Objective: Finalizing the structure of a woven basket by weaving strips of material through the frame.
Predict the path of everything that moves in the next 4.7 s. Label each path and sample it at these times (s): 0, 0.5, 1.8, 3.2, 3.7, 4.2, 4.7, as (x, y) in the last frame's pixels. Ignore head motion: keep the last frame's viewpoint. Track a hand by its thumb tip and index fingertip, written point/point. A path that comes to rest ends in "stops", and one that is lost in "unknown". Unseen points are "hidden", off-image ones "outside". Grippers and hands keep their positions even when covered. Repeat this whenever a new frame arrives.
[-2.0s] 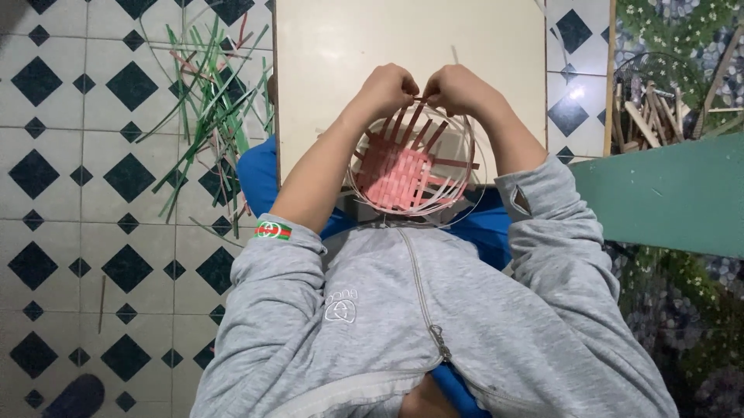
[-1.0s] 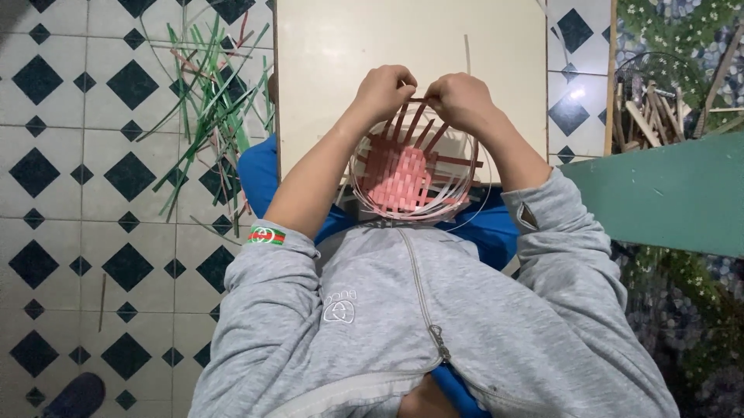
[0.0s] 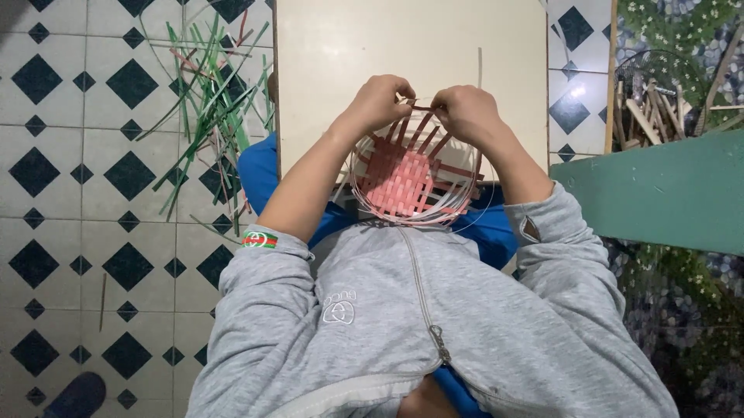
pink and white woven basket: (414, 167) (414, 169) (414, 173) (413, 174) (412, 174) (409, 143) (429, 118)
left hand: (409, 108)/(413, 99) (410, 108)/(416, 108) (415, 116)/(415, 114) (406, 120)/(411, 109) (400, 112)/(405, 107) (383, 84)/(387, 77) (378, 88)/(382, 71)
right hand: (437, 109)/(433, 111) (435, 115)/(425, 94) (418, 115)/(422, 117) (417, 113)/(426, 117) (419, 110)/(425, 115) (462, 89)/(463, 49) (493, 146)/(496, 128)

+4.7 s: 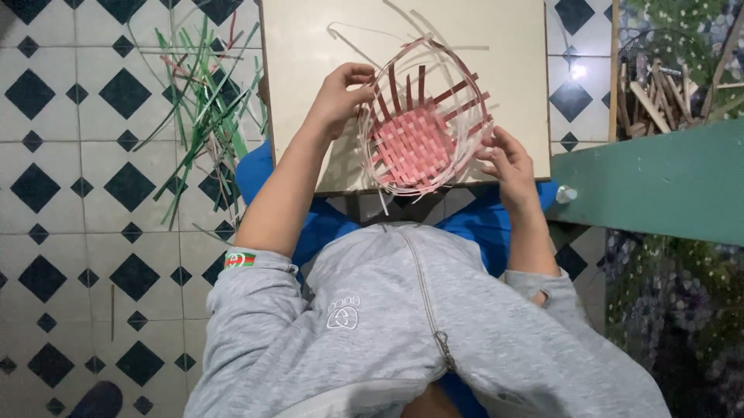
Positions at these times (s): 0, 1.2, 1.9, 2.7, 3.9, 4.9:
pink and white woven basket: (423, 121) (413, 122) (415, 123) (415, 123) (400, 123) (400, 125)
left hand: (370, 93)/(373, 75) (417, 167)/(436, 132) (434, 164)/(449, 132) (431, 161)/(455, 134) (454, 157)/(455, 142) (457, 173)/(460, 150)
right hand: (490, 147)/(493, 127) (486, 115)/(484, 110) (482, 121)/(481, 123) (484, 119)/(481, 122) (463, 151)/(463, 142) (491, 114)/(487, 117)

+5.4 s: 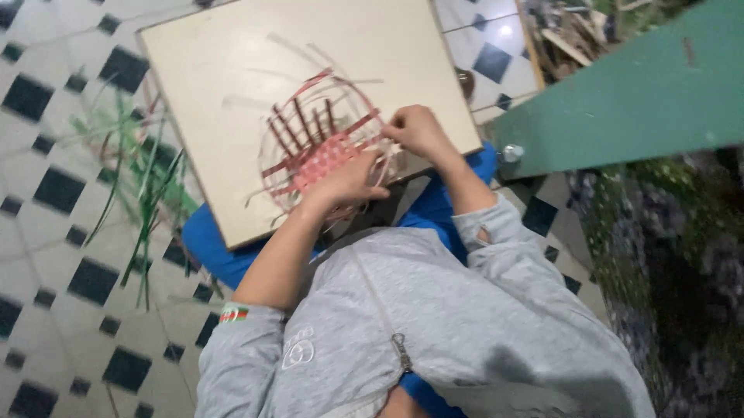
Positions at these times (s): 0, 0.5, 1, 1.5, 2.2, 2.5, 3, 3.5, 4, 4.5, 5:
left hand: (387, 197)/(382, 153) (395, 209)/(387, 170) (396, 205)/(390, 164) (393, 204)/(386, 159) (363, 196)/(364, 157) (337, 195)/(328, 167) (345, 200)/(335, 171) (349, 198)/(339, 167) (351, 183)/(338, 163) (329, 198)/(341, 158) (334, 193)/(342, 159)
right hand: (381, 128)/(389, 130) (377, 127)/(391, 132) (364, 110)/(370, 116) (362, 103)/(371, 96) (369, 97)/(375, 100) (370, 109)/(376, 121) (366, 122)/(378, 130) (367, 112)/(380, 104) (349, 107)/(354, 108) (381, 60)/(379, 60) (351, 51)/(340, 44)

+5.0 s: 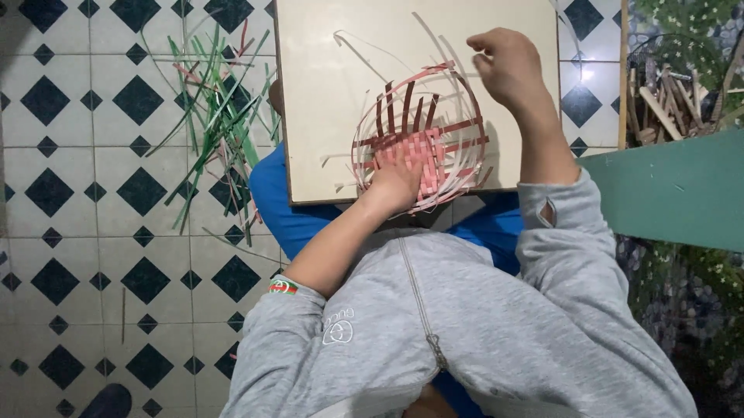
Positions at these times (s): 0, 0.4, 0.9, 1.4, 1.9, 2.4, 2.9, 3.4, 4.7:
right hand: (480, 53)/(470, 42) (454, 91)/(445, 89) (440, 80)/(438, 82) (462, 81)/(462, 82) (454, 88)/(449, 95) (463, 87)/(461, 80) (467, 81)/(456, 83) (465, 90)/(455, 91) (475, 96)/(467, 83)

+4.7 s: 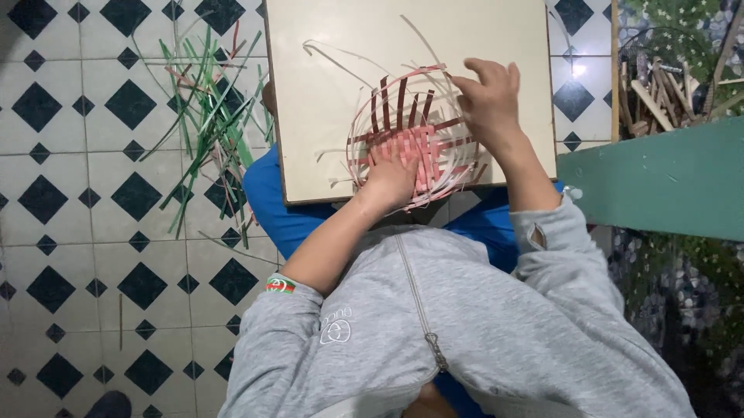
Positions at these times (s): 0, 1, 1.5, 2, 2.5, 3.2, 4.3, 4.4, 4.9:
pink and white woven basket: (413, 138) (404, 144) (414, 118) (412, 108) (414, 111) (413, 111) (406, 125) stops
left hand: (400, 176)/(417, 152) (299, 169)/(278, 147) (371, 147)/(342, 101) (350, 123)/(326, 93) (265, 160)/(249, 143) (440, 174)/(445, 131) (432, 202)/(442, 169) stops
right hand: (463, 92)/(455, 80) (468, 153)/(463, 141) (457, 160)/(476, 126) (457, 168)/(464, 143) (516, 140)/(506, 138) (496, 84)/(493, 79) (464, 114)/(467, 96) (463, 114)/(466, 95) (489, 99)/(480, 107)

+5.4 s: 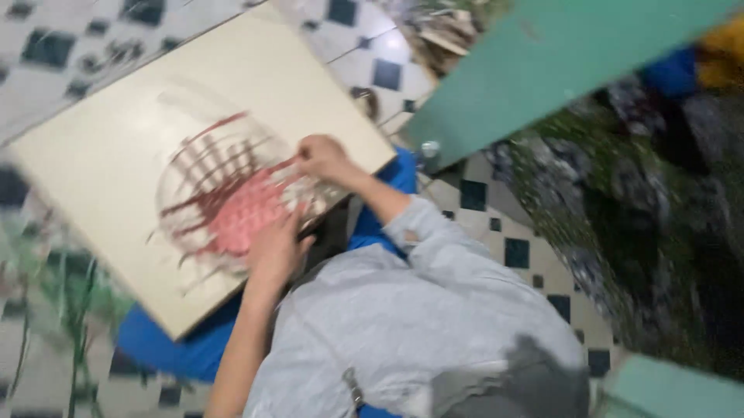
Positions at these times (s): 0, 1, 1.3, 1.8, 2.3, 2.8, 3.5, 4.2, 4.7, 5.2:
pink and white woven basket: (232, 195) (218, 200) (217, 200) (214, 199) (212, 197) (202, 200) (217, 193) (224, 187) stops
left hand: (312, 242)/(301, 208) (309, 243)/(294, 211) (307, 243)/(294, 211) (306, 242)/(292, 210) (305, 241)/(290, 208) (302, 241)/(283, 204) (228, 227)/(209, 216) (206, 240)/(160, 225) (214, 247)/(179, 230) (207, 248)/(174, 231)
right hand: (293, 163)/(297, 159) (289, 172)/(297, 181) (286, 174)/(297, 179) (283, 173)/(290, 172) (276, 169)/(288, 173) (262, 170)/(268, 157) (284, 169)/(284, 152) (302, 148)/(299, 147) (286, 165)/(286, 169) (272, 139)/(276, 144)

